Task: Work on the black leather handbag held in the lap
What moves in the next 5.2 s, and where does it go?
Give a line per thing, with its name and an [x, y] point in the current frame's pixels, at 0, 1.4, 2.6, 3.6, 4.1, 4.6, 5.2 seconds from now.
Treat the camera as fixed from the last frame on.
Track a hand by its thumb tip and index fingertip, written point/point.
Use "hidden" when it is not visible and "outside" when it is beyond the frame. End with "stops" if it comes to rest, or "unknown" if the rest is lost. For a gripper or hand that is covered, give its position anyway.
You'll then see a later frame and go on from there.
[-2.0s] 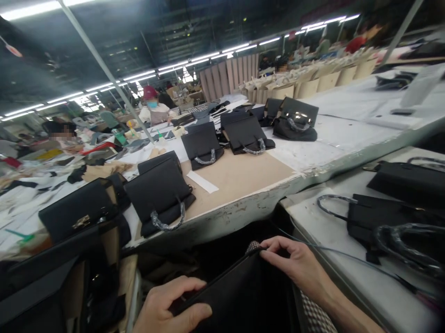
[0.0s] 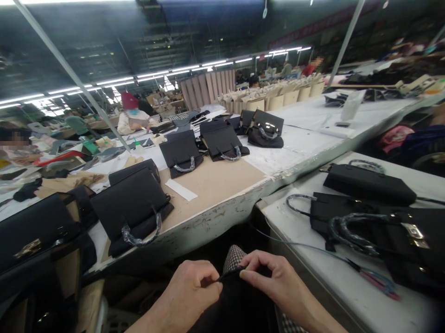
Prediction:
black leather handbag body: [240, 305] [243, 307] outside outside outside outside outside
left hand: [218, 284]/[213, 298] [224, 286]/[218, 299] outside [236, 298]/[245, 297] outside/[267, 302] [272, 316]/[259, 309] [269, 313]/[258, 309]
right hand: [242, 271]/[251, 281] [244, 272]/[253, 283] [239, 275]/[250, 270] unknown

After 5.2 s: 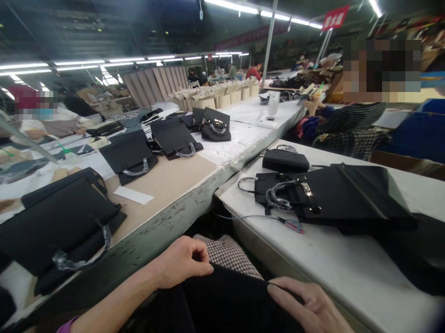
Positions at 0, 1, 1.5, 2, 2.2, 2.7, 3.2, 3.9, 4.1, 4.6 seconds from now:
black leather handbag body: [226, 302] [204, 301] [206, 303] [200, 303] [194, 301] [193, 303] [192, 303] [191, 306] [189, 309] [177, 314]
left hand: [212, 269]/[204, 270] [209, 270]/[202, 272] [209, 270]/[202, 272] [204, 275]/[199, 272] [194, 276]/[186, 266] [188, 275]/[192, 275] [179, 285]/[184, 267] [171, 288]/[167, 279] [171, 289]/[165, 280] [168, 283]/[167, 285]
right hand: [270, 284]/[267, 304] [225, 271]/[226, 281] [226, 273]/[235, 289] [211, 276]/[218, 287] [211, 279]/[222, 289] [210, 281]/[223, 294] [192, 277]/[196, 287] [192, 284]/[192, 295] [183, 283]/[194, 291] [183, 284]/[199, 292]

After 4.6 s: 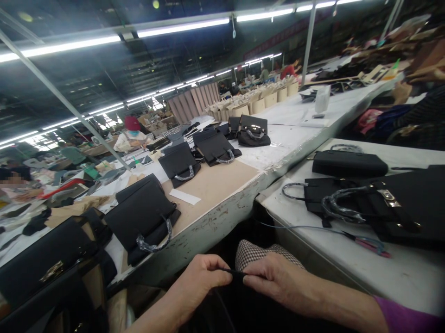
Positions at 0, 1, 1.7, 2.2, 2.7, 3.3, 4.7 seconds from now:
black leather handbag body: [247, 308] [244, 308] [242, 306] [242, 308] [250, 292] [258, 280] [263, 285]
left hand: [234, 276]/[232, 279] [238, 280]/[233, 279] [236, 278]/[240, 280] [229, 282]/[237, 281] [238, 265]/[233, 258] [243, 256]/[250, 259] [252, 261]/[252, 267]
right hand: [248, 281]/[266, 293] [248, 283]/[265, 298] [250, 283]/[262, 301] [251, 286]/[263, 307] unknown

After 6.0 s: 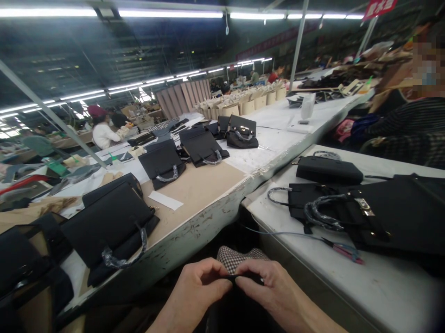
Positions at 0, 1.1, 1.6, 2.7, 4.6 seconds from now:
black leather handbag body: [236, 309] [248, 327] outside [240, 320] [232, 317]
left hand: [232, 283]/[229, 284] [228, 301]/[232, 291] [229, 279]/[227, 291] outside unknown
right hand: [240, 279]/[237, 289] [250, 296]/[236, 301] [239, 293]/[253, 301] [318, 288]/[302, 291] [226, 262]/[230, 268]

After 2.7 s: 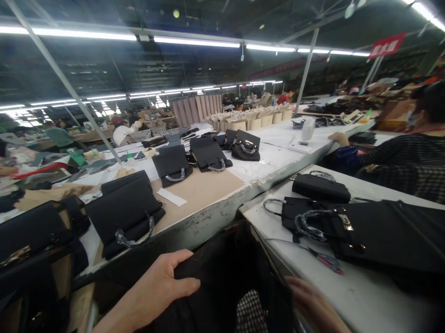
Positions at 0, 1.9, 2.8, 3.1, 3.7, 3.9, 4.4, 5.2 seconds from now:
black leather handbag body: [226, 282] [220, 286] [213, 291] [218, 287] [214, 291] [215, 295] [218, 288] [225, 285]
right hand: [288, 269]/[277, 275] [220, 246]/[222, 252] [225, 251]/[227, 258] [226, 249]/[228, 258] [226, 250]/[229, 257] [225, 252]/[228, 259] [224, 251]/[226, 259] [229, 256]/[231, 260]

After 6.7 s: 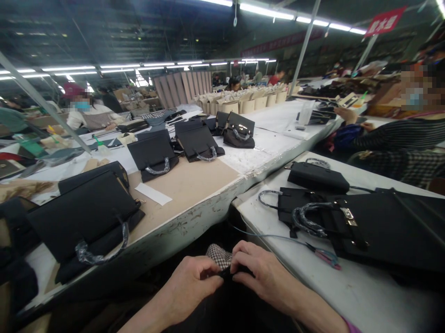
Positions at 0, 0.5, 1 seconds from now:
right hand: [238, 279]/[235, 276] [239, 268]/[238, 273] [237, 265]/[237, 269]

